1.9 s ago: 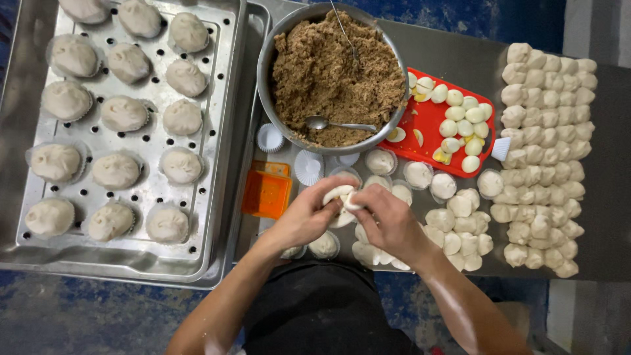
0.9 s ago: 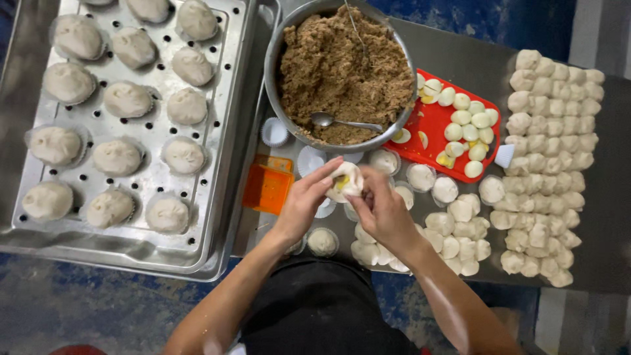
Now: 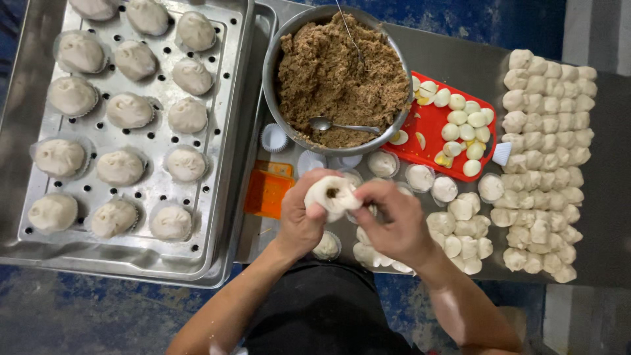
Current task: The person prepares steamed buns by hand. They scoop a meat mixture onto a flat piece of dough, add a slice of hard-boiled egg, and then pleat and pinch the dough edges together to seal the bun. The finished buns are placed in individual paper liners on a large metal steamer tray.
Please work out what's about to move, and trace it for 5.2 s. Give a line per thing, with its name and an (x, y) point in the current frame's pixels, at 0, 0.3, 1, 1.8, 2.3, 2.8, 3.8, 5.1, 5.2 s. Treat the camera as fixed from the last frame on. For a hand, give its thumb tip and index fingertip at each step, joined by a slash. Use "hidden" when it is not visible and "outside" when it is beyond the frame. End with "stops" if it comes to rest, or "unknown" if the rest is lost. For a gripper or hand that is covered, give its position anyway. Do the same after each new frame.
white filled dough bun: (332, 196) (337, 199) (331, 203) (334, 210) (326, 209) (324, 214) (328, 213) (328, 225) (329, 233)
left hand: (320, 211)/(338, 177) (323, 201)/(352, 186) (325, 181)/(343, 200) (328, 181)/(334, 176) (306, 166)/(345, 183) (303, 167)/(350, 183) (314, 175)/(342, 207) (311, 203)/(335, 203) (315, 201)/(343, 206)
right hand: (353, 207)/(358, 188) (355, 210)/(358, 192) (343, 209)/(344, 193) (342, 220)/(343, 208) (339, 226)/(336, 188) (330, 232)/(330, 193) (337, 230)/(336, 197) (329, 240)/(328, 218) (334, 238)/(329, 222)

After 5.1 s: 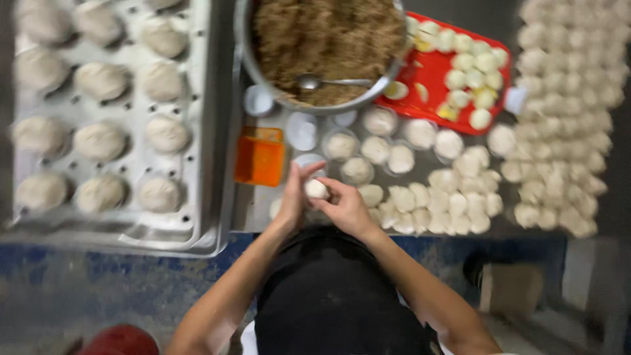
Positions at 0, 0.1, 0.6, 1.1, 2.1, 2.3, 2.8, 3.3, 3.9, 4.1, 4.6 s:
white filled dough bun: (317, 189) (319, 197) (430, 160) (425, 160) stops
white dough piece for a bun: (477, 158) (477, 158) (477, 158) (469, 148) (494, 219) (444, 209) (352, 192) (292, 162) (256, 122) (257, 108) (255, 109)
metal spoon: (331, 82) (331, 82) (331, 82) (331, 82) (331, 82) (331, 82) (331, 82) (317, 75) (312, 74) (311, 73) (306, 72)
white paper liner: (310, 168) (312, 171) (372, 167) (433, 162) (433, 162) (433, 162) (433, 162) hidden hidden hidden hidden
left hand: (293, 166)/(323, 165) (297, 164)/(330, 167) (314, 160)/(315, 149) (324, 161)/(312, 147) (432, 146)/(502, 126) (432, 138)/(455, 105) (364, 204)/(354, 191) (293, 160)/(301, 159) (256, 119)/(261, 113) (258, 104)/(261, 97) (256, 106)/(258, 98)
right hand: (315, 203)/(314, 181) (319, 201)/(315, 185) (427, 165)/(443, 153) (468, 154)/(477, 154) (581, 194)/(587, 98) (442, 187)/(503, 131) (367, 185)/(365, 173) (342, 75)/(350, 73) (318, 74)/(310, 67) (312, 88)/(308, 88) (321, 81)/(312, 79)

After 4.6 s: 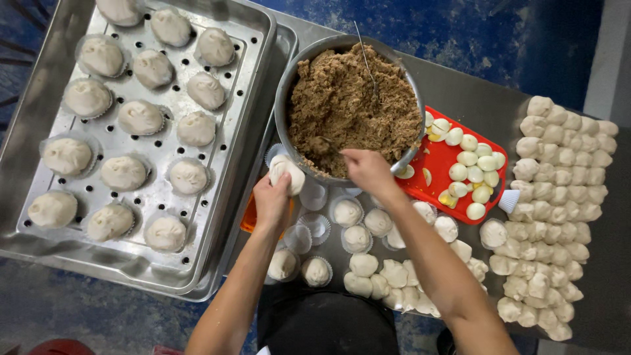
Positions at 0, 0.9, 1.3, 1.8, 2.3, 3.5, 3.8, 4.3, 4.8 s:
white dough piece for a bun: (287, 175) (321, 149) (293, 161) (294, 175) (296, 159) (331, 193) (365, 199) (386, 210) (394, 208)
metal spoon: (335, 147) (338, 157) (339, 159) (341, 159) (340, 161) (347, 156) stops
hard-boiled egg slice: (404, 172) (404, 172) (404, 172) (404, 172) (404, 172) (404, 172) (404, 172) (409, 172) (426, 183)
left hand: (288, 172)/(291, 164) (306, 140)/(320, 135) (284, 153)/(291, 147) (292, 165)/(294, 158) (283, 148)/(294, 144) (317, 185)/(321, 176) (348, 195)/(349, 184) (367, 204)/(367, 194) (377, 203)/(379, 191)
right hand: (349, 161)/(340, 155) (356, 183)/(348, 166) (357, 170)/(349, 163) (361, 170)/(353, 163) (358, 189)/(355, 173) (437, 178)/(444, 175) (431, 177)/(439, 171) (415, 178)/(411, 171) (429, 195)/(426, 176)

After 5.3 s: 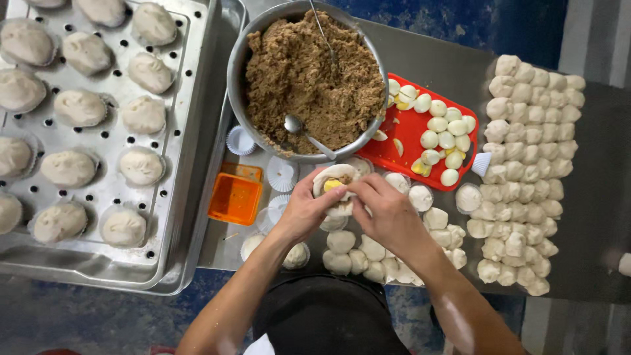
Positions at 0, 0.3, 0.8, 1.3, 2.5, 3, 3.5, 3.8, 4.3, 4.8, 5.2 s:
white dough piece for a bun: (336, 187) (324, 199) (304, 188) (315, 213) (311, 202) (311, 199) (308, 195) (287, 207) (299, 216) (302, 201) (303, 210)
hard-boiled egg slice: (333, 184) (323, 193) (301, 186) (308, 200) hidden hidden hidden hidden hidden hidden hidden
left hand: (341, 188)/(344, 172) (326, 197)/(334, 178) (304, 195)/(309, 167) (314, 214)/(325, 190) (307, 205)/(314, 180) (296, 197)/(308, 183) (290, 201)/(297, 166) (285, 223)/(290, 186) (282, 207)/(316, 194) (283, 195)/(309, 184) (287, 189)/(316, 193)
right hand: (354, 200)/(350, 186) (340, 194)/(340, 182) (329, 203)/(335, 195) (338, 217)/(345, 195) (313, 216)/(315, 205) (316, 210)/(321, 197) (313, 207)/(318, 193) (309, 215)/(307, 198) (314, 221)/(316, 206) (320, 209)/(322, 199) (317, 214)/(319, 204)

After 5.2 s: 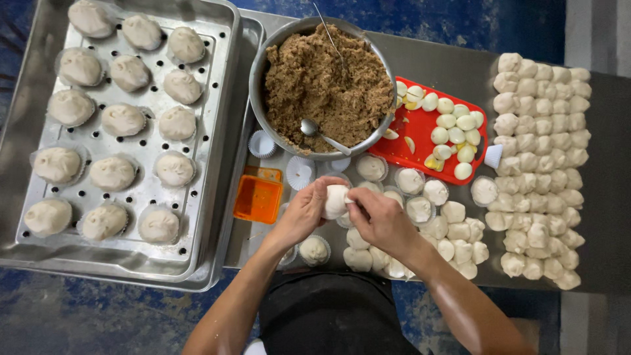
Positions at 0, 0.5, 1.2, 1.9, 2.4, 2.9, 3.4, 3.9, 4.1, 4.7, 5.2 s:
white dough piece for a bun: (336, 201) (339, 203) (349, 203) (352, 214) (360, 205) (393, 212) (427, 230) (503, 206) (507, 226) (510, 238) (510, 238)
white paper liner: hidden hidden (295, 214) (316, 214) (350, 209) (389, 216) (422, 227) (503, 209) (505, 228) (513, 242) (513, 242)
left hand: (322, 181)/(347, 187) (329, 187)/(344, 188) (292, 202)/(288, 203) (306, 206)/(307, 209) (351, 225)/(342, 192) (389, 226)/(369, 197) (388, 222)/(389, 204) (490, 310)/(471, 262) outside/(529, 333) (333, 251)/(322, 212) outside/(520, 347)
right hand: (350, 204)/(351, 195) (348, 208)/(351, 198) (343, 214)/(351, 187) (347, 229)/(357, 200) (354, 218)/(364, 196) (389, 225)/(402, 205) (429, 244)/(444, 221) (486, 214)/(506, 198) (487, 227)/(511, 214) (523, 274)/(524, 270) (458, 246)/(467, 239)

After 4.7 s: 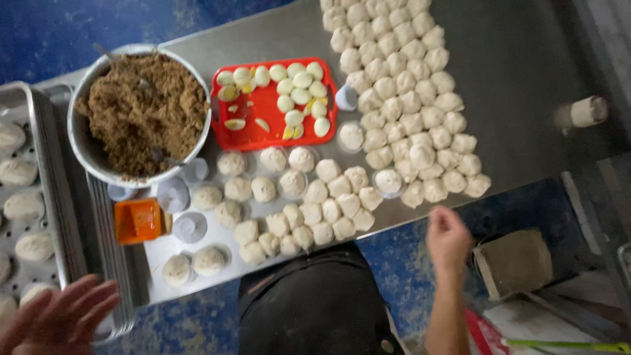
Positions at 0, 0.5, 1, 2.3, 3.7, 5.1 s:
white dough piece for a bun: (370, 197) (371, 203) (286, 237) (127, 243) (138, 194) (109, 166)
metal spoon: (169, 159) (169, 159) (169, 159) (170, 155) (187, 153) (155, 161)
left hand: (62, 302)/(70, 262) (329, 337)/(342, 312) (253, 185)/(289, 160) (167, 231)/(179, 224) (158, 188)/(173, 177) (119, 161)/(128, 149)
right hand: (429, 210)/(433, 204) (368, 204)/(374, 194) (299, 223)/(295, 210) (184, 158)/(193, 153) (203, 154)/(202, 151) (182, 177)/(172, 164)

